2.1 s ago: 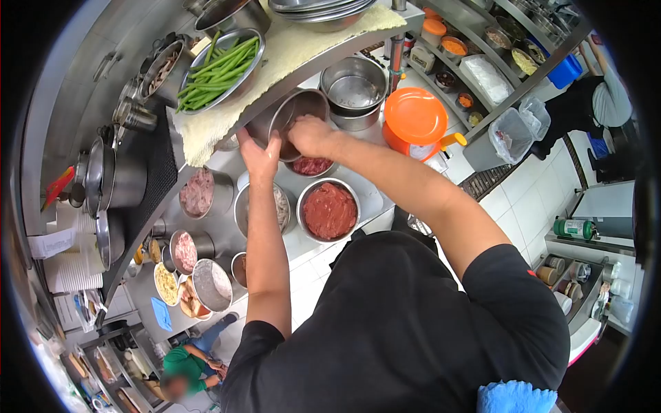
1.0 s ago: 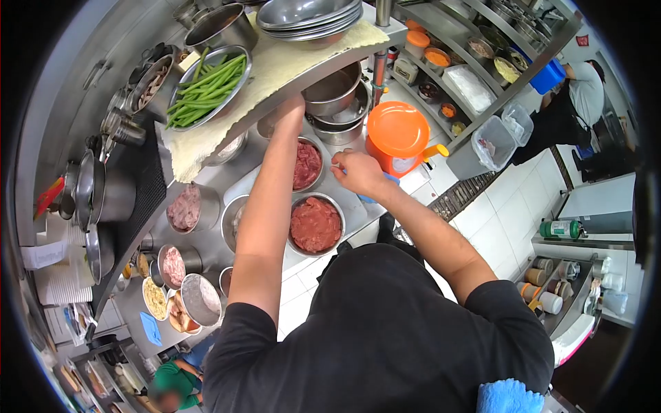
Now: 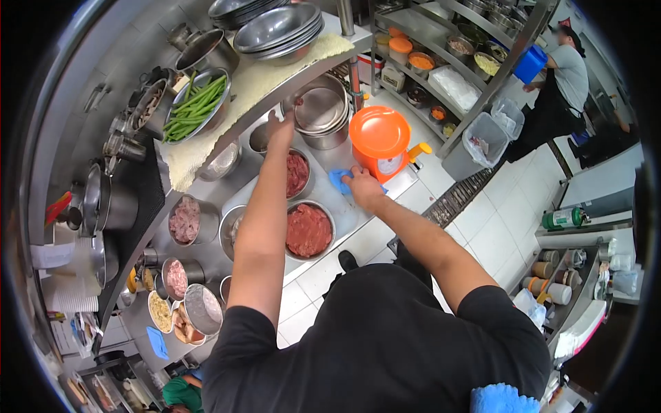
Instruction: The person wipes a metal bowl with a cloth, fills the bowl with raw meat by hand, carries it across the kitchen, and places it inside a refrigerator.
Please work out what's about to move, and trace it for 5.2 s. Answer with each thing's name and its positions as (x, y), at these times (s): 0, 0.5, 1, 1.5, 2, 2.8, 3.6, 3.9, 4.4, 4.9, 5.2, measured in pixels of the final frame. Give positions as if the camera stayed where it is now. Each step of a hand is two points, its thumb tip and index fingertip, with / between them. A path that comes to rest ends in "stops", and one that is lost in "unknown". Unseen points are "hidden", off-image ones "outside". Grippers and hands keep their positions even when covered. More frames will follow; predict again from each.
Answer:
blue cleaning cloth: (345, 181) (358, 181) (364, 186) (354, 193) (354, 193) (354, 193) (354, 193) (354, 193) (351, 178) (356, 184) (361, 184)
steel bowl of light red raw meat: (308, 230) (308, 230) (308, 230) (308, 230) (308, 230) (306, 235) (308, 236) (295, 218) (278, 172) stops
small scrap of red meat: (299, 101) (299, 101) (299, 101) hidden hidden (272, 188) hidden hidden hidden hidden hidden
left hand: (289, 109)/(272, 111) (359, 197)/(349, 178) (362, 194)/(354, 188) (349, 272)/(344, 264) (312, 296)/(312, 293) (307, 261)/(307, 256) (305, 264)/(306, 259) (292, 249)/(292, 242) (274, 194)/(275, 193) (272, 194)/(276, 194) (331, 214)/(329, 208)
right hand: (358, 189)/(345, 178) (368, 197)/(360, 190) (359, 166)/(352, 157) (297, 102)/(303, 100) (306, 98)/(312, 96) (275, 188)/(272, 188) (286, 176)/(285, 177) (283, 154)/(280, 153) (355, 195)/(348, 183) (358, 190)/(351, 182) (364, 185)/(360, 178)

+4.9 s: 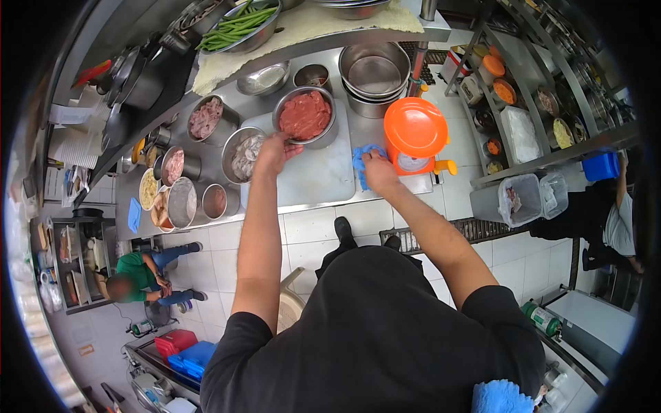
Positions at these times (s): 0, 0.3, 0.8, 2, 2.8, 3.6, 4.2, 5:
blue cleaning cloth: (366, 162) (364, 165) (370, 155) (372, 150) stops
left hand: (287, 132)/(291, 133) (328, 176)/(331, 170) (378, 169)/(376, 160) (297, 187)/(300, 179) (275, 114)/(275, 116) (285, 100)/(292, 110) (281, 104)/(281, 113) (280, 109)/(283, 111)
right hand: (369, 169)/(367, 158) (373, 167)/(374, 159) (366, 166)/(366, 155) (329, 144)/(330, 142) (325, 120)/(331, 118) (325, 119)/(331, 117) (328, 131)/(332, 129) (322, 130)/(328, 129)

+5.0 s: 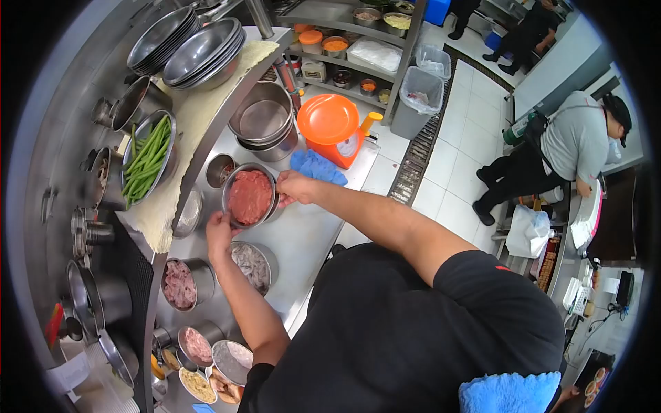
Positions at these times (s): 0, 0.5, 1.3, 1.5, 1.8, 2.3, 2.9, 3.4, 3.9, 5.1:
steel bowl of light red raw meat: (250, 196) (256, 197) (260, 192) (278, 197) (311, 205) (406, 163) (454, 144) (478, 113) (515, 98) (546, 75)
left hand: (226, 212)/(230, 213) (209, 248)/(209, 244) (271, 269)/(268, 259) (267, 271)/(266, 261) (267, 247)/(273, 242) (364, 169)/(366, 167) (441, 129)/(439, 131) (456, 78)/(456, 82) (491, 57)/(488, 60) (547, 49)/(546, 51)
right hand: (272, 192)/(275, 187) (277, 197)/(280, 195) (281, 194)/(280, 191) (299, 197)/(297, 195) (337, 206)/(343, 207) (432, 176)/(436, 175) (474, 156)/(476, 158) (492, 127)/(495, 128) (523, 108)/(523, 111) (550, 79)/(551, 80)

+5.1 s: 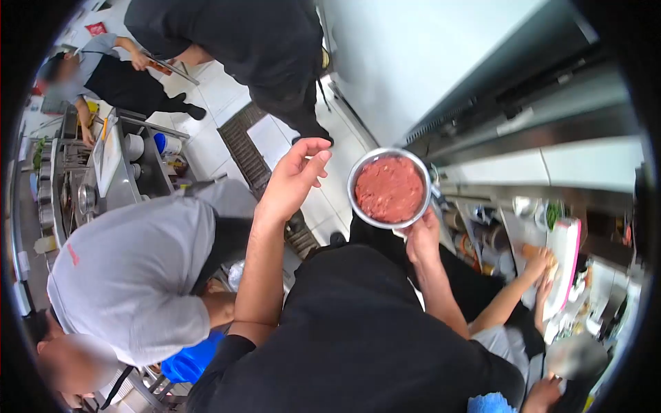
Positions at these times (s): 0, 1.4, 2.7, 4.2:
steel bowl of light red raw meat: (389, 189) outside outside outside
left hand: (328, 154)/(329, 147) outside unknown
right hand: (410, 207)/(412, 211) outside outside outside

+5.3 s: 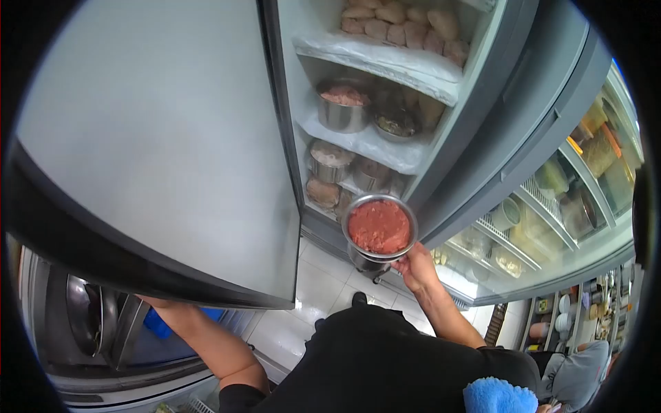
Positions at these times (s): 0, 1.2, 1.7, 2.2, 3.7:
steel bowl of light red raw meat: (379, 227) (341, 8) (353, 10) (353, 10) hidden
steel pot of dark red meat slices: (370, 261) (339, 30) (348, 29) (348, 29) hidden
gray refrigerator door: (160, 165) (178, 156) (163, 162) (174, 160) (171, 186)
shallow steel bowl of dark food: (397, 124) (397, 124) (397, 124) (394, 126) (372, 167)
left hand: (129, 261)/(134, 231) (146, 257)/(147, 237) (142, 265)/(141, 240) (132, 254)/(140, 230) (133, 269)/(128, 241)
right hand: (402, 241)/(400, 243) (358, 14)/(355, 14) (347, 186)/(342, 189) (401, 129)/(400, 128) (374, 183)/(369, 184)

